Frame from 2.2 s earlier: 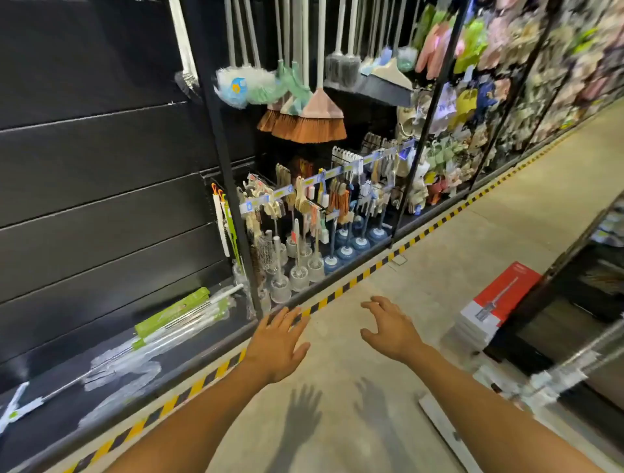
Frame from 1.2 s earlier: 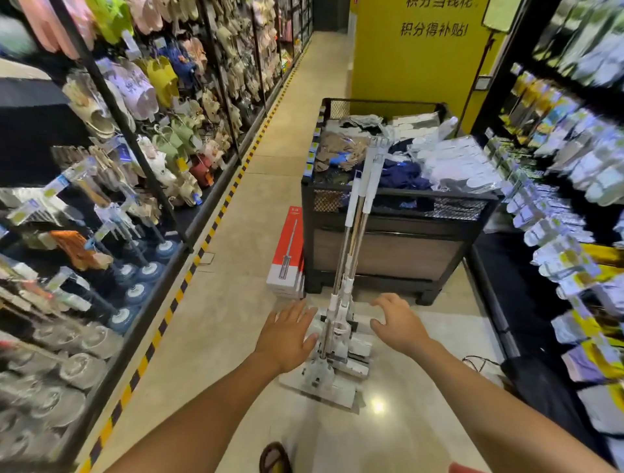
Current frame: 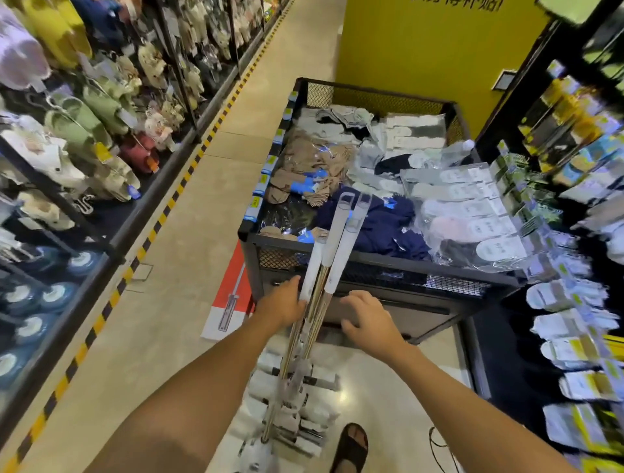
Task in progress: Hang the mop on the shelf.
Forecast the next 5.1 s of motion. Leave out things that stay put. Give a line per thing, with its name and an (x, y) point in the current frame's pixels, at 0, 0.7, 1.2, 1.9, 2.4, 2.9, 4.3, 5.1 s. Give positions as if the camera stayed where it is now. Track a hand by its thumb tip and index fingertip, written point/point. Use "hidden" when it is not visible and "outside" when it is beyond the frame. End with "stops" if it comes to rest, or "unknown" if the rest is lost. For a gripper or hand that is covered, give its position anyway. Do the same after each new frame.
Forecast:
white sponge mop with steel pole: (291, 346) (287, 351) (274, 384) (261, 425) outside outside hidden hidden
left hand: (304, 300)/(297, 277) (304, 288)/(300, 282) (271, 350)/(275, 334) (249, 436)/(255, 414) outside outside unknown
right hand: (345, 321)/(342, 301) (343, 317)/(337, 298) (278, 306)/(274, 304) (237, 415)/(233, 431) outside outside unknown

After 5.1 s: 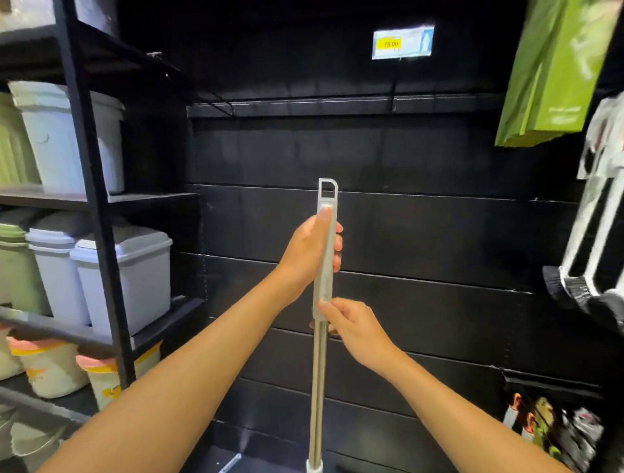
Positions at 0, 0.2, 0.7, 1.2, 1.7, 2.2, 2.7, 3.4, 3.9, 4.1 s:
white sponge mop with steel pole: (321, 341) (338, 295) (379, 219) (388, 189) (387, 191) (390, 184) (388, 191) (381, 199) stops
left hand: (331, 205)/(342, 230) (342, 175)/(354, 199) (387, 105)/(396, 129) (398, 73)/(408, 97) (397, 89)/(406, 112) (402, 75)/(411, 100) (399, 96)/(405, 118) (391, 121)/(397, 137) stops
right hand: (322, 296)/(315, 315) (337, 259)/(332, 278) (377, 189)/(371, 205) (388, 158)/(378, 173) (386, 172)/(375, 185) (391, 160)/(378, 172) (389, 167)/(380, 182) (383, 174)/(378, 188) stops

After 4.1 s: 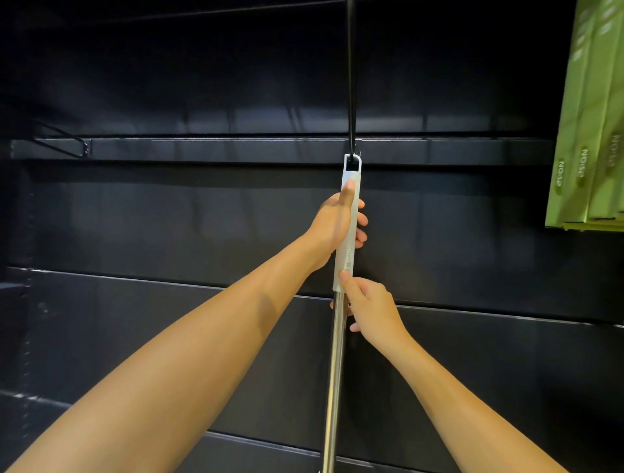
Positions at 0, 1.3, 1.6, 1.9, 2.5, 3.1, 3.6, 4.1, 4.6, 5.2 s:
white sponge mop with steel pole: (339, 317) outside stops
left hand: (354, 181)/(363, 209) outside unknown
right hand: (342, 273)/(334, 290) outside unknown

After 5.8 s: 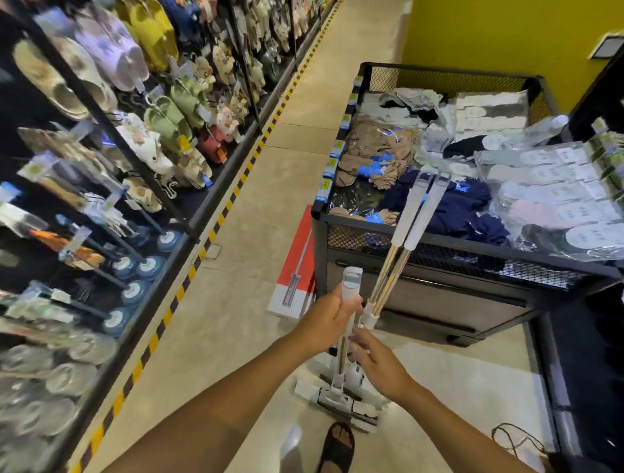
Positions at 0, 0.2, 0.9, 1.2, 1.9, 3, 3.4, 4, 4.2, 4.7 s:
white sponge mop with ring lever: (342, 353) (325, 357) (159, 431) outside outside hidden hidden hidden hidden hidden
left hand: (359, 295)/(361, 306) (313, 309)/(319, 315) outside outside unknown
right hand: (349, 343)/(342, 332) (319, 350)/(311, 349) outside outside outside unknown

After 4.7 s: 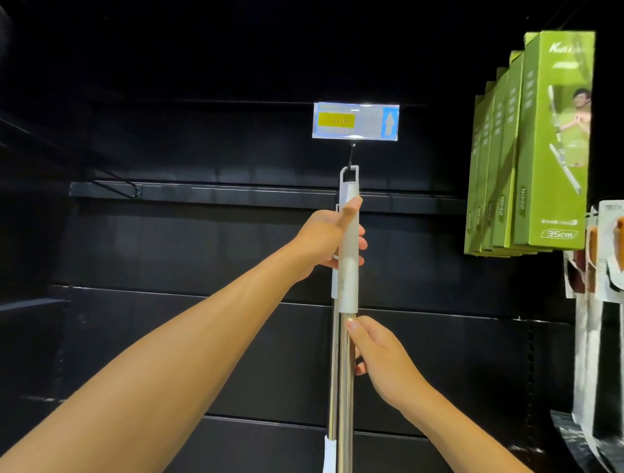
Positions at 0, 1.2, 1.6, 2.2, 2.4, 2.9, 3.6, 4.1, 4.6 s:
white sponge mop with ring lever: (347, 330) (338, 320) (335, 333) outside outside outside outside hidden hidden
left hand: (358, 201)/(360, 233) (348, 226)/(347, 247) (338, 261)/(334, 270) outside outside outside unknown
right hand: (348, 320)/(341, 341) (339, 306)/(334, 321) (334, 321)/(331, 319) outside outside unknown

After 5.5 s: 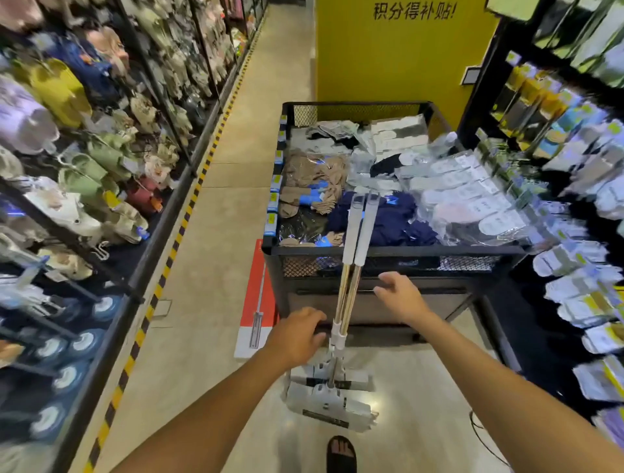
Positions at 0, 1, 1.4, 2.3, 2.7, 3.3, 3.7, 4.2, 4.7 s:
white sponge mop with steel pole: (347, 312) (344, 316) (338, 334) (314, 359) (273, 385) outside outside hidden hidden
left hand: (323, 333)/(325, 315) (352, 269)/(348, 260) (368, 236)/(373, 240) (307, 258)/(330, 286) (154, 360)/(211, 375) unknown
right hand: (376, 290)/(381, 278) (371, 250)/(367, 232) (380, 284)/(374, 259) (317, 338)/(312, 332) (229, 407)/(231, 413) outside unknown

